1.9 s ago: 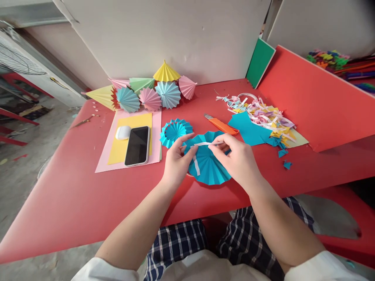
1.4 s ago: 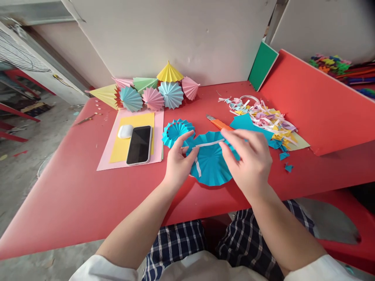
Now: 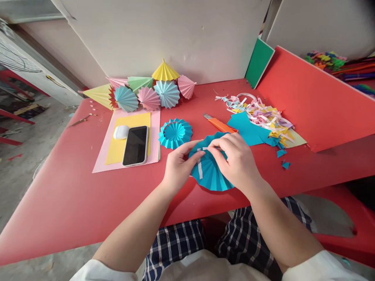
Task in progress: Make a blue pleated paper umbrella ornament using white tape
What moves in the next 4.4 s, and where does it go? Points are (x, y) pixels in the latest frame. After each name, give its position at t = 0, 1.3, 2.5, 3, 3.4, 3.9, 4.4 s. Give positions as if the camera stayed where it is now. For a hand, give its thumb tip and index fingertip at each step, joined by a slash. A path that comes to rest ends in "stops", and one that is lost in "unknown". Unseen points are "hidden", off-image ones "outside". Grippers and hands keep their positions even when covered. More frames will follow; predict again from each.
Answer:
left hand: (205, 152)/(204, 142) (204, 153)/(205, 149) (202, 151)/(197, 135) (203, 152)/(198, 136) (203, 151)/(201, 139) (203, 152)/(204, 151) (204, 151)/(201, 161)

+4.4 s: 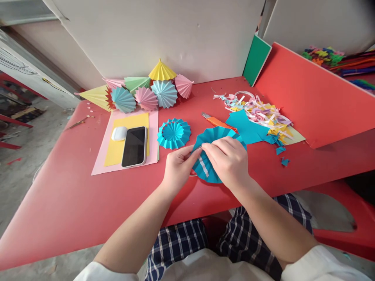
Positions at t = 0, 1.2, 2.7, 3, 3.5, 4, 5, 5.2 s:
left hand: (203, 150)/(200, 160) (203, 153)/(205, 147) (199, 151)/(200, 145) (200, 150)/(201, 144) (200, 151)/(200, 142) (198, 149)/(188, 140) (201, 152)/(203, 146) (202, 153)/(203, 146)
right hand: (208, 147)/(205, 148) (207, 147)/(209, 151) (207, 148)/(206, 151) (206, 149)/(205, 151) (206, 147)/(209, 149) (208, 146)/(204, 136) (207, 151)/(204, 153) (209, 151)/(205, 154)

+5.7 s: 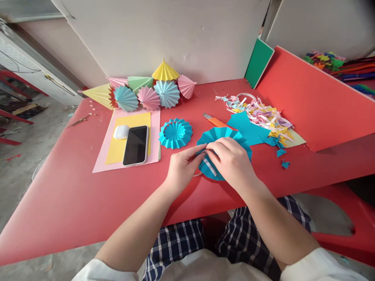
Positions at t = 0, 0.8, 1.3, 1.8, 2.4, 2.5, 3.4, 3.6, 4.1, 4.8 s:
large blue pleated paper circle: (221, 153) (211, 155) (212, 157) (209, 158) (209, 159) (208, 159) (210, 164) (209, 165) stops
left hand: (204, 154)/(206, 146) (203, 155)/(198, 134) (203, 153)/(206, 149) (200, 150)/(202, 146) (203, 153)/(204, 145) (202, 152)/(204, 146) (205, 151)/(201, 149) (203, 150)/(201, 150) stops
right hand: (208, 148)/(209, 152) (209, 147)/(209, 150) (208, 147)/(209, 148) (210, 145)/(211, 144) (209, 147)/(209, 149) (208, 147)/(208, 148) (213, 147)/(207, 131) (214, 147)/(208, 130) (213, 149)/(209, 130) (211, 151)/(202, 134)

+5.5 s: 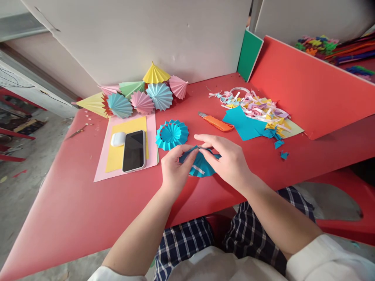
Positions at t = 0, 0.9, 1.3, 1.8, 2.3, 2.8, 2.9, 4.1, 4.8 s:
large blue pleated paper circle: (202, 161) (204, 161) (205, 162) (208, 150) (214, 145) (214, 146) (215, 144) (210, 141) (216, 139)
white tape strip: hidden hidden (199, 146) (189, 153) (199, 156) (198, 157) (199, 153) (189, 144) (196, 142)
left hand: (196, 150)/(197, 151) (197, 151)/(198, 150) (197, 152)/(196, 137) (190, 146)/(191, 139) (196, 149)/(196, 144) (194, 149)/(196, 147) (193, 148)/(193, 144) stops
right hand: (205, 147)/(194, 138) (207, 145)/(202, 132) (208, 144)/(203, 131) (217, 150)/(213, 122) (228, 138)/(225, 114) (228, 137)/(225, 113) (230, 135)/(228, 112) (226, 136)/(225, 111) (230, 131)/(227, 113)

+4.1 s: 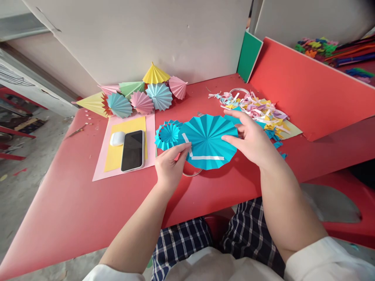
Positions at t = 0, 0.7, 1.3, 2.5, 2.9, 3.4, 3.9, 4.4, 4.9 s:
large blue pleated paper circle: (209, 141) (214, 139) (207, 135) (216, 153) (212, 160) (207, 163) (206, 160) (204, 161) (204, 163)
white tape strip: (187, 144) (195, 142) (189, 134) hidden (202, 151) (198, 153) (198, 149) stops
left hand: (187, 149)/(191, 144) (190, 151)/(189, 143) (192, 150)/(193, 143) (194, 157)/(203, 154) (200, 157)/(196, 138) (198, 155)/(198, 141) (196, 153)/(193, 138) (193, 151)/(189, 137) (196, 154)/(191, 137)
right hand: (224, 137)/(224, 111) (228, 131)/(226, 114) (227, 130)/(227, 112) (219, 145)/(214, 124) (212, 146)/(213, 144) (206, 149)/(206, 148) (210, 148)/(206, 139) (206, 151)/(206, 148) (204, 151)/(203, 150)

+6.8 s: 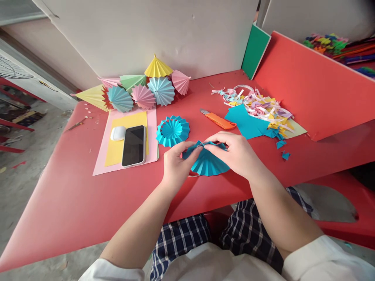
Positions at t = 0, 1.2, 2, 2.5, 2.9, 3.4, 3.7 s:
large blue pleated paper circle: (207, 158) (213, 152) (236, 141) (217, 140) (212, 145) (207, 143) (207, 143)
white tape strip: hidden (203, 140) (222, 134) (203, 131) (199, 136) (196, 135) (196, 135)
thin white tape roll: hidden (199, 167) (202, 167) (202, 152) (191, 150) (185, 153) (188, 153)
left hand: (200, 148)/(199, 147) (198, 147)/(195, 139) (207, 181)/(202, 174) (195, 165)/(195, 168) (191, 163)/(191, 165) (189, 173)/(198, 160) (187, 168)/(193, 150)
right hand: (207, 145)/(204, 146) (219, 140)/(217, 128) (250, 126)/(247, 122) (225, 129)/(221, 125) (219, 133)/(214, 128) (201, 159)/(193, 153) (207, 151)/(208, 151)

